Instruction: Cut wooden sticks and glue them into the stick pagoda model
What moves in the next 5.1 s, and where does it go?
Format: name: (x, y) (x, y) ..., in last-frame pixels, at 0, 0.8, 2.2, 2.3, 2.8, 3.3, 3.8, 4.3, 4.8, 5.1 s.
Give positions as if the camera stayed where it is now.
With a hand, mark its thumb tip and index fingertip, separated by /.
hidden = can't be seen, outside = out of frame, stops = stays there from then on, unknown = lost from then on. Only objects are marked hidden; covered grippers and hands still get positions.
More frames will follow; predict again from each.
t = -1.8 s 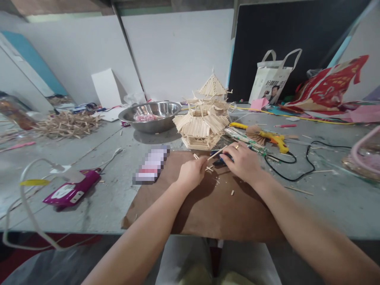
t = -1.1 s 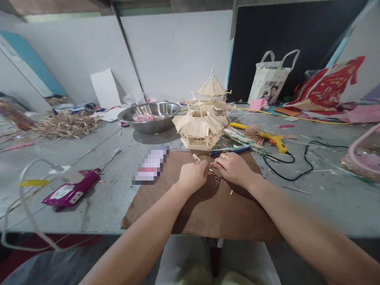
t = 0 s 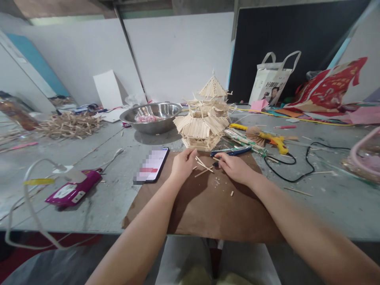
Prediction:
pair of wooden chopsticks: hidden hidden hidden hidden hidden hidden (246, 137) (249, 122) (223, 150) (230, 146)
clear and green chopstick wrapper: hidden hidden hidden hidden hidden hidden (248, 137) (250, 123) (228, 150) (234, 144)
left hand: (196, 151)/(197, 156) (194, 158)/(192, 162) (194, 156)/(196, 156) (194, 156)/(195, 156) (194, 155)/(196, 155) (196, 155)/(197, 155) (196, 156)/(197, 156) (195, 154)/(194, 149) (200, 155)/(194, 144) (206, 161)/(202, 167)
right hand: (220, 162)/(214, 158) (219, 160)/(216, 160) (248, 146)/(250, 150) (248, 146)/(251, 150) (250, 146)/(254, 149) (255, 146)/(255, 147) (254, 141)/(254, 142) (256, 135)/(254, 132) (241, 150)/(236, 149) (246, 137)/(241, 140)

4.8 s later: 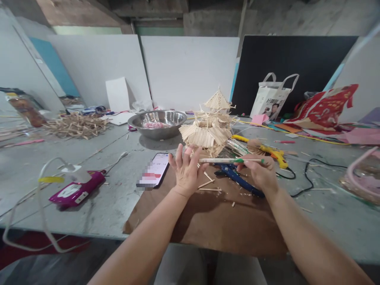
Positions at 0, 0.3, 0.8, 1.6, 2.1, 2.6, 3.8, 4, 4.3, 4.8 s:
pair of wooden chopsticks: (229, 161) (234, 157) (234, 159) (235, 156) (251, 152) hidden (217, 152) (217, 152) (215, 153) (219, 159)
clear and green chopstick wrapper: (233, 161) (238, 155) (234, 159) (232, 158) (183, 150) hidden (276, 142) (249, 154) hidden hidden
left hand: (205, 163)/(200, 153) (210, 170)/(206, 176) (212, 171)/(208, 179) (207, 167)/(203, 176) (171, 151)/(176, 155) (192, 153)/(203, 155) (204, 164)/(204, 167) (205, 165)/(205, 167) (205, 165)/(206, 168) (207, 168)/(209, 169)
right hand: (246, 162)/(241, 160) (251, 150)/(246, 152) (226, 163)/(224, 168) (260, 145)/(258, 150) (273, 152)/(274, 153) unknown

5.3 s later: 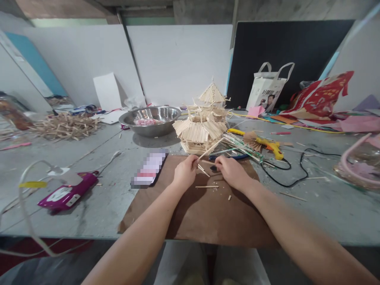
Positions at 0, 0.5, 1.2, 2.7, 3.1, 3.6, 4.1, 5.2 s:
pair of wooden chopsticks: (210, 149) (212, 150) (219, 156) (217, 158) (217, 158) (217, 158) (217, 158) (208, 152)
short wooden stick: (208, 162) (221, 151) (219, 158) (219, 157) (220, 157) (220, 157) (219, 157) (209, 177)
left hand: (199, 161)/(200, 163) (204, 163)/(204, 169) (209, 168)/(214, 168) (210, 167)/(211, 174) (210, 167)/(211, 174) (210, 167)/(209, 177) (210, 168)/(208, 177) (202, 162)/(202, 169)
right hand: (217, 165)/(214, 165) (221, 156)/(221, 157) (220, 156)/(220, 155) (216, 159)/(216, 160) (216, 159)/(216, 160) (215, 159)/(215, 160) (215, 159)/(214, 160) (220, 168)/(224, 167)

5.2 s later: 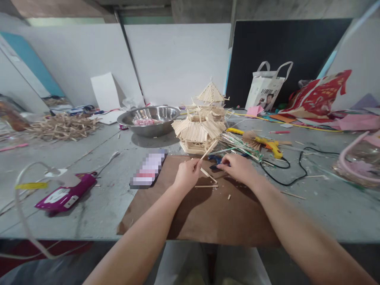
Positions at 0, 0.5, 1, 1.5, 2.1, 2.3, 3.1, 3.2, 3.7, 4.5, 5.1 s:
blue cutting pliers: (222, 162) (228, 162) (249, 128) (238, 135) (232, 142) (223, 151) (213, 162) (213, 162) (213, 162) (212, 162) (214, 159)
pair of wooden chopsticks: (208, 151) (207, 150) (204, 148) (206, 149) (204, 146) (201, 147) (210, 150) (210, 150) (210, 150) (208, 151) (203, 156)
right hand: (219, 167)/(223, 166) (236, 168)/(237, 166) (246, 144)/(243, 143) (239, 151)/(228, 149) (233, 157)/(231, 142) (228, 164)/(224, 146) (224, 173)/(215, 157) (224, 174)/(215, 158) (223, 174)/(215, 162) (220, 174)/(218, 166) (219, 169)/(220, 165)

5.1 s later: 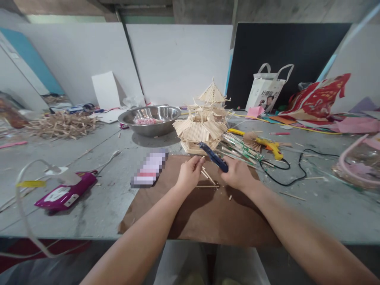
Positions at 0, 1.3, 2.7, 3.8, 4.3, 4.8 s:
blue cutting pliers: (216, 158) (220, 154) (232, 149) (235, 149) (236, 149) (243, 143)
pair of wooden chopsticks: (204, 156) (203, 158) (210, 165) (213, 165) (214, 164) (217, 162)
left hand: (203, 159)/(204, 166) (203, 162)/(204, 163) (216, 172)/(212, 173) (218, 169)/(213, 177) (216, 169)/(216, 177) (214, 167)/(216, 167)
right hand: (220, 169)/(221, 165) (226, 165)/(224, 150) (218, 164)/(218, 159) (219, 163)/(219, 158) (219, 162)/(220, 157) (223, 156)/(226, 152)

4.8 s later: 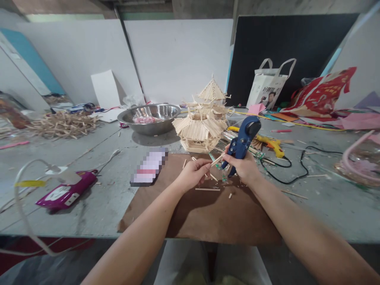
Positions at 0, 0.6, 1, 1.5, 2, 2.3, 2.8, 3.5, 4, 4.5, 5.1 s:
blue cutting pliers: (243, 142) (247, 140) (246, 140) (232, 143) (218, 157) (215, 160) (215, 161) (214, 162) (213, 162) (216, 165) (222, 170)
pair of wooden chopsticks: (216, 161) (217, 159) (217, 159) (206, 147) (207, 147) (211, 148) (211, 149) (210, 148) (209, 148) (201, 164) (199, 163)
left hand: (213, 166)/(215, 166) (209, 167)/(211, 171) (209, 166)/(208, 174) (202, 158)/(203, 162) (205, 158)/(205, 165) (206, 160)/(205, 170) (206, 160)/(205, 171) (206, 161)/(205, 170) (205, 161)/(203, 173) (204, 164)/(201, 176) (193, 161)/(194, 162)
right hand: (222, 155)/(226, 150) (227, 151)/(232, 147) (227, 151)/(231, 147) (233, 154)/(233, 145) (227, 168)/(220, 152) (227, 169)/(218, 155) (227, 170)/(218, 159) (223, 171)/(220, 165) (222, 171)/(222, 168) (222, 173)/(224, 170) (216, 176)/(224, 166)

